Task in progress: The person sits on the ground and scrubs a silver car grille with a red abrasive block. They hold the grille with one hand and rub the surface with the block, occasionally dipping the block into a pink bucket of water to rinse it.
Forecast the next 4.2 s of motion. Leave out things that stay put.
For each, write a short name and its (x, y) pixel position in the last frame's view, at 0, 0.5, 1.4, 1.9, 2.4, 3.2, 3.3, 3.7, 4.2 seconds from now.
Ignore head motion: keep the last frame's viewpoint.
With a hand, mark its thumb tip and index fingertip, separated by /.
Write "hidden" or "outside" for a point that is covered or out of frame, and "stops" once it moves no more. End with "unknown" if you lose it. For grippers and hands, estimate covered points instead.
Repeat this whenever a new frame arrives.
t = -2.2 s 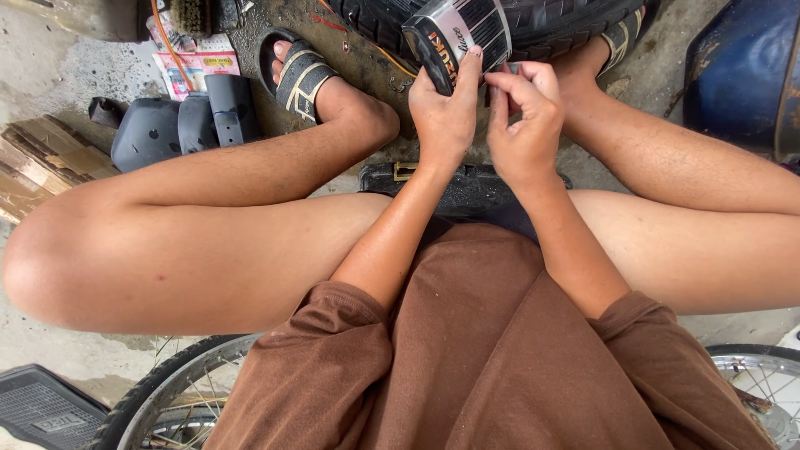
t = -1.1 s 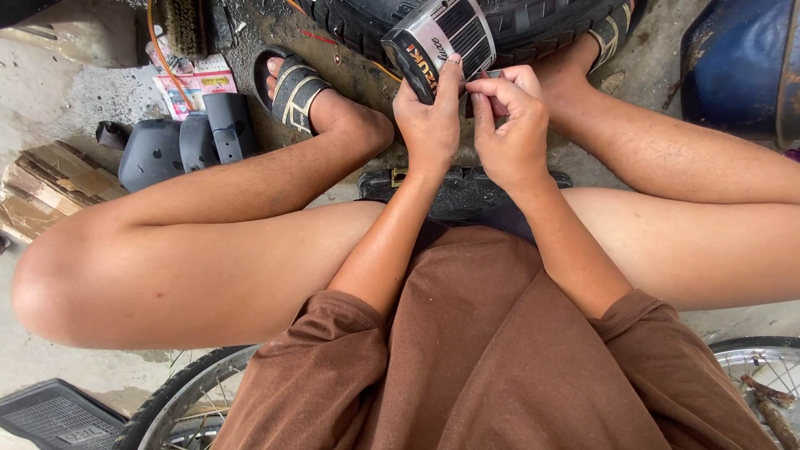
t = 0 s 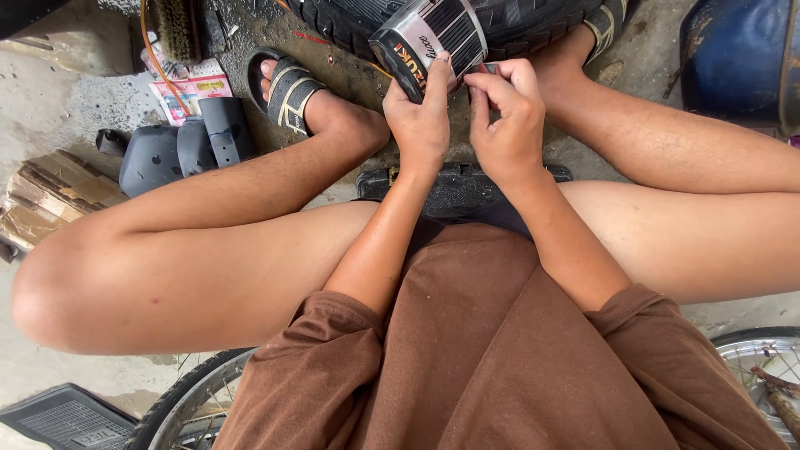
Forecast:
red abrasive block: (490, 87) (484, 85) (490, 99) (482, 85) (494, 103) (491, 106) (490, 106) (485, 101) (486, 99)
right hand: (479, 84)/(465, 77) (470, 91)/(458, 80) (475, 93)/(456, 83) (485, 102)/(457, 78) (471, 95)/(455, 80) (472, 100)/(458, 80) (474, 98)/(458, 79) stops

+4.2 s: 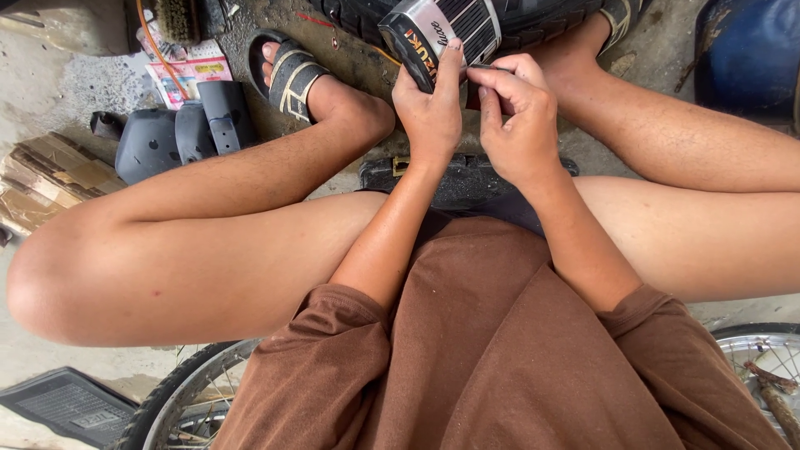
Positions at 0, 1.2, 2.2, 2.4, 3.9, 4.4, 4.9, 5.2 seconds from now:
red abrasive block: (500, 91) (507, 80) (499, 78) (503, 76) (501, 78) (501, 79) (499, 78) (486, 92)
right hand: (491, 87)/(468, 73) (486, 71)/(483, 54) (474, 66)/(477, 65) (476, 64)/(479, 63) (477, 63)/(480, 64) (478, 63)/(479, 65) (476, 67)/(478, 71) (472, 92)/(470, 94)

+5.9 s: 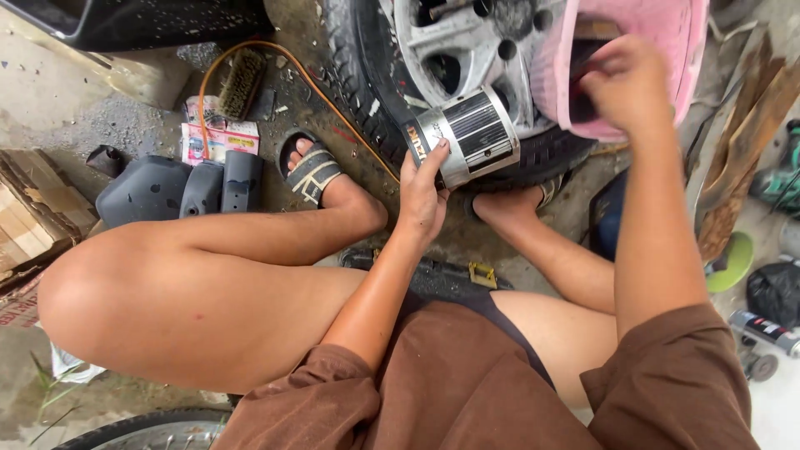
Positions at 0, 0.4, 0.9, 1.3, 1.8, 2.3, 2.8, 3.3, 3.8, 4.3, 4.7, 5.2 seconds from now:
silver and black Suzuki grille: (466, 139) (463, 127) (462, 132) (480, 153) (471, 142) (461, 141) (467, 137) (471, 139) (474, 142) (467, 143) (479, 152) (497, 162)
red abrasive block: (584, 77) (576, 99) (565, 131) (530, 162) (614, 101) (578, 85) (593, 93) (528, 160) (533, 157) (519, 173) (513, 174) (516, 165)
left hand: (444, 143)/(433, 133) (451, 140)/(440, 135) (467, 146)/(441, 133) (482, 169)/(450, 149) (467, 157)/(438, 135) (458, 154)/(431, 135) (462, 153)/(435, 133) (471, 155)/(441, 132) (464, 152)/(444, 139) (474, 171)/(445, 159) (477, 195)/(461, 207) (471, 214)/(520, 130)
right hand: (594, 82)/(594, 60) (556, 78)/(556, 73) (574, 125)/(585, 103) (533, 154)/(546, 146) (624, 100)/(624, 91) (566, 90)/(570, 77) (601, 88)/(584, 81) (544, 154)/(526, 145) (548, 163)/(550, 141) (518, 182)/(530, 161) (510, 173)/(519, 159) (506, 167)/(520, 152)

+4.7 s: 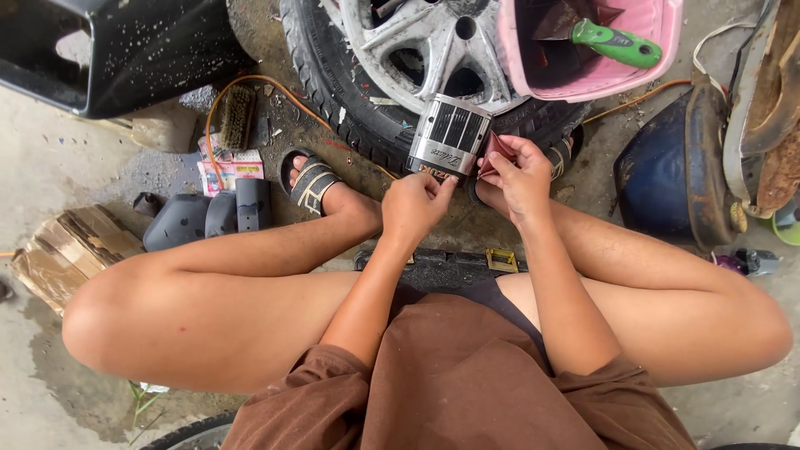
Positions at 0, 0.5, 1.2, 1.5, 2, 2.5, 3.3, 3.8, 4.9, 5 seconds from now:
silver and black Suzuki grille: (449, 139) (469, 146) (500, 150) (508, 144) (500, 146) stops
red abrasive block: (495, 154) (497, 145) (527, 152) (521, 153) (522, 147) (524, 141) (518, 162) (519, 158) (523, 151) (523, 158)
left hand: (454, 183)/(442, 198) (455, 202)/(484, 109) (489, 193)/(519, 106) (507, 192)/(517, 109) (497, 179)/(512, 119) (495, 171)/(513, 117) (497, 165)/(510, 123) (492, 166)/(507, 124) (496, 163)/(513, 119) (496, 164)/(513, 119)
right hand: (491, 153)/(500, 137) (486, 148)/(499, 130) (521, 154)/(540, 132) (518, 166)/(532, 137) (519, 161)/(526, 133) (525, 152)/(528, 129) (532, 157)/(527, 146) (505, 171)/(525, 142) (513, 164)/(523, 136) (517, 168)/(523, 140)

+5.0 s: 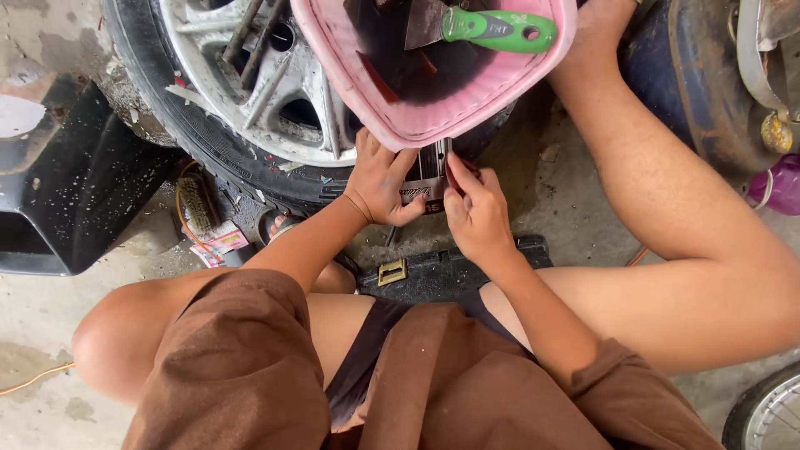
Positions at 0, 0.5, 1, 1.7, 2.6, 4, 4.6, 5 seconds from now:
red abrasive block: (455, 172) (448, 165) (460, 145) (444, 164) (472, 154) (460, 156) (457, 157) (453, 161)
right hand: (450, 188)/(451, 150) (448, 179)/(444, 143) (452, 172)/(447, 135) (452, 175)/(442, 144) (458, 155)/(465, 145) (450, 152)/(448, 137) (447, 151)/(445, 137) (447, 157)/(443, 142)

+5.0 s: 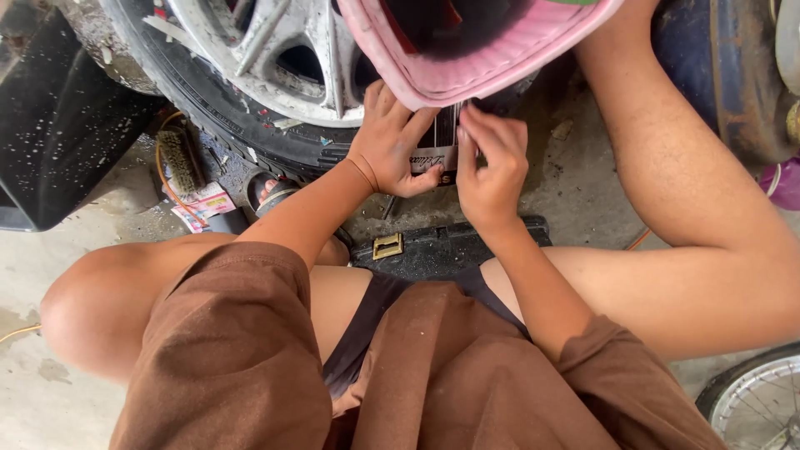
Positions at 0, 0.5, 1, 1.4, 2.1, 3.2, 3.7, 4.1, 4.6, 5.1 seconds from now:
red abrasive block: (472, 129) (477, 131) (477, 130) (471, 161) (478, 138) (476, 138) (468, 159) (467, 133) (467, 155) (462, 165)
right hand: (466, 124)/(464, 107) (470, 123)/(463, 110) (470, 123)/(462, 111) (465, 145)/(463, 127) (472, 133)/(470, 114) (473, 138)/(467, 120) (465, 162)/(464, 139) (465, 146)/(461, 122) (471, 159)/(461, 142) (465, 170)/(454, 148)

